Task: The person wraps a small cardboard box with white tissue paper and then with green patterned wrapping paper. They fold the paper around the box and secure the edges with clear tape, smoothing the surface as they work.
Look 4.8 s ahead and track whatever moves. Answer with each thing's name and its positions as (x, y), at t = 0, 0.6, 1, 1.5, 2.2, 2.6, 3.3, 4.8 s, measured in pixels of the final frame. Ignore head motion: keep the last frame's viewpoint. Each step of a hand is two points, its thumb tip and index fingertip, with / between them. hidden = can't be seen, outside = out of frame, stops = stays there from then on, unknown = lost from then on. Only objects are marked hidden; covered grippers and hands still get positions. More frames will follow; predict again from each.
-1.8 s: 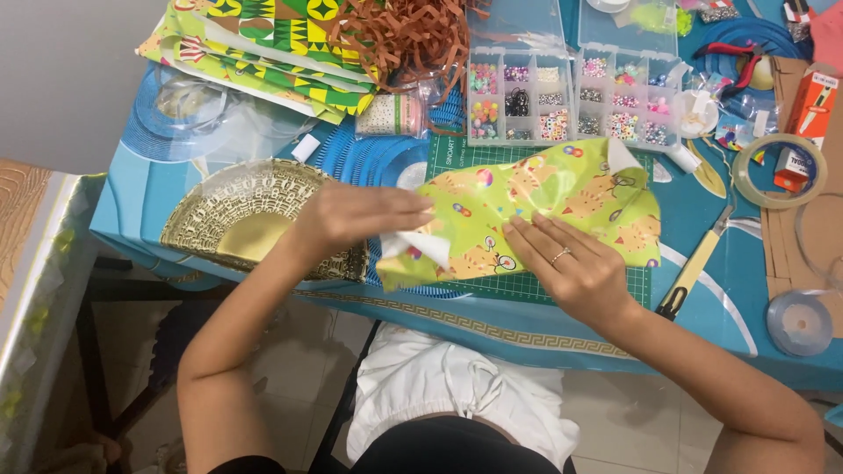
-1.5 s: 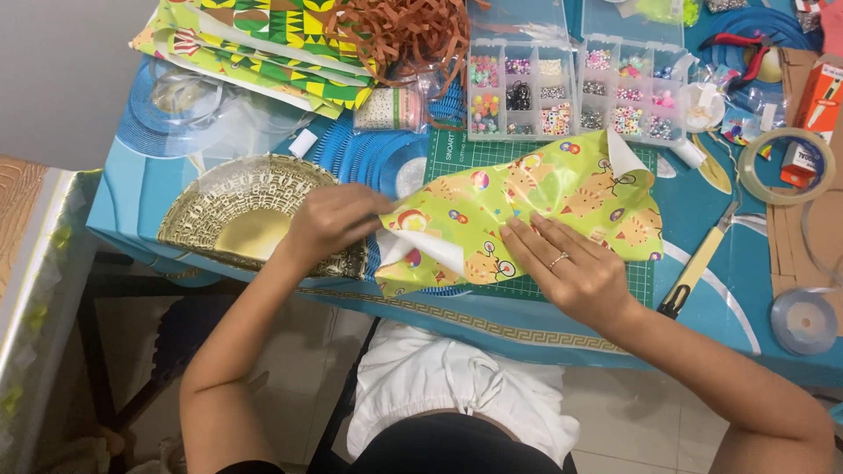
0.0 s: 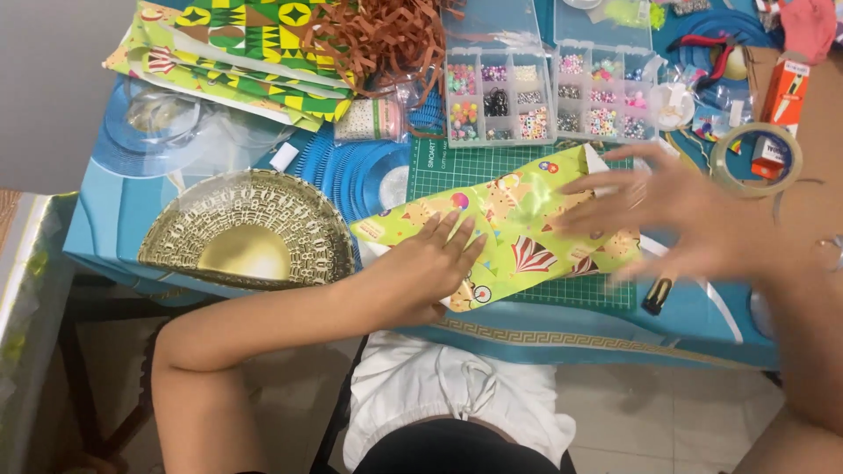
box in green patterned wrapping paper: (507, 226) (507, 243) (508, 250) (509, 230) (515, 226) (516, 237) (514, 224) (507, 228)
left hand: (434, 305)/(485, 239) (421, 319)/(481, 252) (412, 318)/(480, 254) (427, 293)/(480, 232) (438, 283)/(484, 235) (427, 278)/(484, 238) (441, 291)/(484, 239) (495, 262)/(501, 218)
right hand: (613, 236)/(570, 213) (601, 184)/(592, 180) (622, 209)/(628, 203) (618, 197)/(617, 168) (600, 206)/(620, 141) (626, 191)/(628, 175) (495, 246)/(497, 186) (648, 203)/(646, 184)

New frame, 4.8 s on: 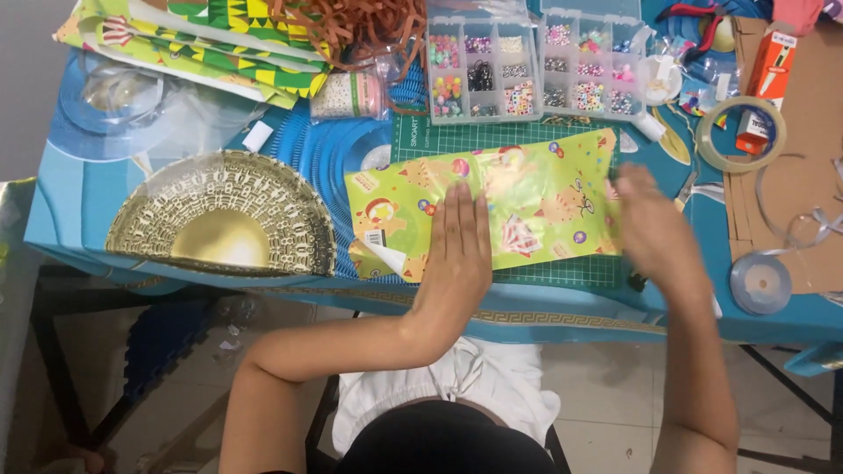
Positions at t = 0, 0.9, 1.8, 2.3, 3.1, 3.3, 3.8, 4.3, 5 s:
box in green patterned wrapping paper: (487, 207) (496, 212) (492, 217) (489, 219) stops
left hand: (475, 242)/(481, 197) (469, 243)/(486, 203) (407, 255)/(437, 239) (330, 197)/(354, 176) (372, 220)/(385, 229) (314, 199)/(322, 187) (345, 209)/(348, 222) (331, 228)/(322, 225) (361, 279)/(357, 278)
right hand: (629, 179)/(628, 160) (610, 154)/(603, 143) (524, 246)/(498, 218) (520, 248)/(493, 220) (517, 257)/(465, 252) stops

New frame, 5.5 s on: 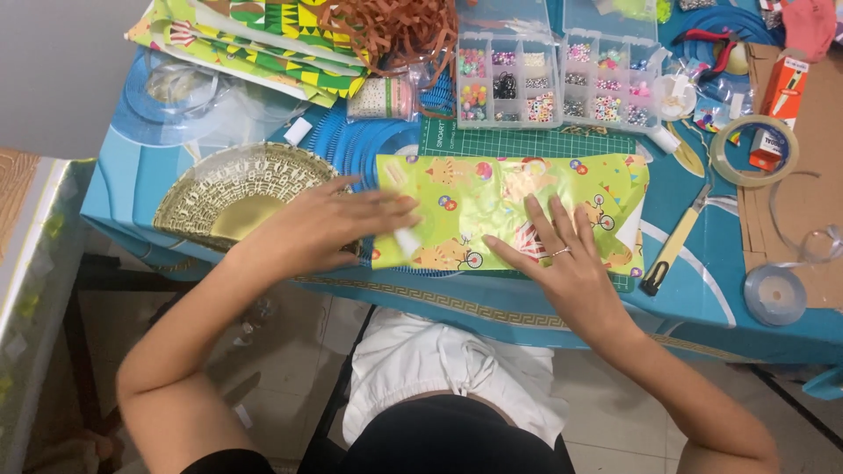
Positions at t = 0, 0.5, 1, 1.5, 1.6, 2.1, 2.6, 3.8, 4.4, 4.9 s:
box in green patterned wrapping paper: (511, 213) (511, 211) (510, 214) (512, 215) (514, 216) (524, 209) (530, 199) (505, 202) stops
left hand: (349, 257)/(409, 224) (389, 198)/(405, 192) (404, 233)/(407, 239) (399, 239)/(401, 247) (409, 231)/(412, 242) (431, 230)/(432, 243) (403, 422)/(416, 407) (470, 235)/(489, 249) (470, 234)/(489, 246) (467, 241)/(488, 244)
right hand: (534, 249)/(484, 240) (531, 247)/(484, 238) (525, 252)/(484, 243) (494, 280)/(490, 246) (499, 274)/(499, 243) (534, 232)/(540, 220) (581, 196)/(583, 191) (559, 300)/(553, 308) (543, 344)/(521, 334) (554, 364)/(515, 322)

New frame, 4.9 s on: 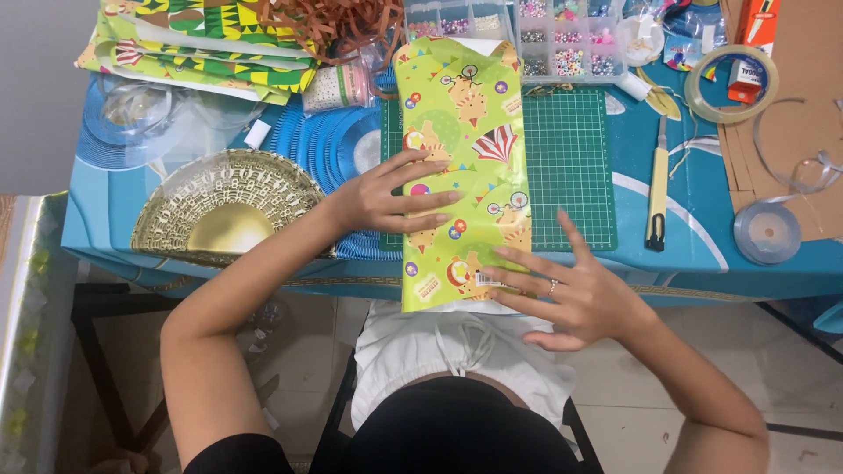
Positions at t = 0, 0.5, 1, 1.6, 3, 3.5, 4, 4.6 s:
left hand: (434, 223)/(453, 223) (438, 211)/(455, 223) (421, 248)/(464, 228) (446, 233)/(467, 219) (462, 229)/(469, 227) (467, 234)/(469, 227) stops
right hand: (527, 335)/(487, 298) (468, 267)/(462, 259) (474, 276)/(458, 249) (486, 275)/(462, 255) (502, 251)/(484, 259) (505, 276)/(485, 282) (496, 280)/(483, 275) (502, 253)/(499, 245)

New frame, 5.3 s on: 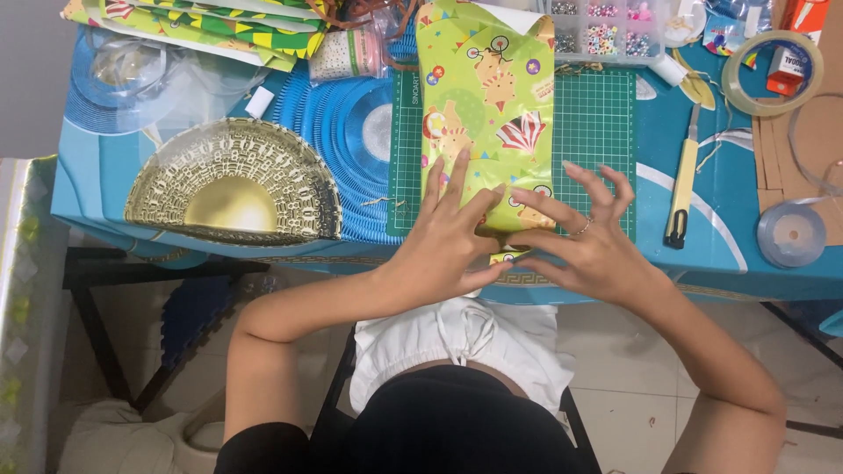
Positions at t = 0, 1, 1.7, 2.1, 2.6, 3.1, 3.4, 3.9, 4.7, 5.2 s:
left hand: (509, 265)/(492, 246) (482, 233)/(488, 234) (478, 234)/(484, 232) (480, 235)/(487, 229) (484, 225)/(500, 219) (481, 221)/(500, 218) (474, 222)/(496, 219) (483, 221)/(503, 212) (481, 215)/(493, 214) (485, 239)/(493, 224)
right hand: (514, 252)/(518, 240) (517, 263)/(529, 271) (519, 253)/(529, 269) (507, 263)/(533, 284) (535, 246)/(545, 263) (526, 247)/(561, 223) (552, 249)/(571, 218) (527, 229)/(513, 243) (523, 238)/(488, 262) (507, 234)/(508, 221)

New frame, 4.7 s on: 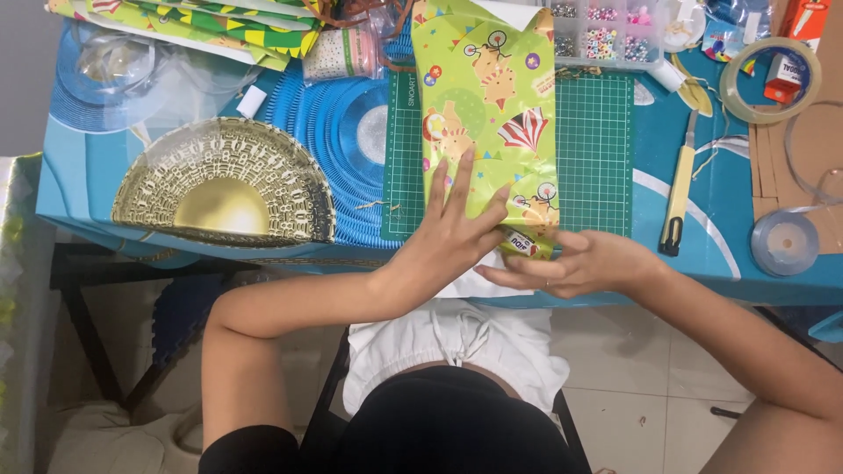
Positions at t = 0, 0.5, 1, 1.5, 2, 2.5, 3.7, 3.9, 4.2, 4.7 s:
left hand: (480, 222)/(493, 221) (484, 246)/(492, 231) (486, 244)/(476, 236) (490, 291)/(491, 236) (504, 279)/(488, 242) (477, 233)/(493, 231) (467, 239)/(471, 180) (483, 251)/(514, 210) (496, 281)/(539, 239) (484, 251)/(536, 231)
right hand: (522, 245)/(486, 269) (506, 240)/(508, 228) (539, 260)/(547, 229) (539, 241)/(528, 247) (533, 238)/(525, 246) (598, 232)/(577, 217) (523, 268)/(556, 260) (507, 277)/(519, 267) (580, 285)/(570, 259) (522, 236)/(522, 205)

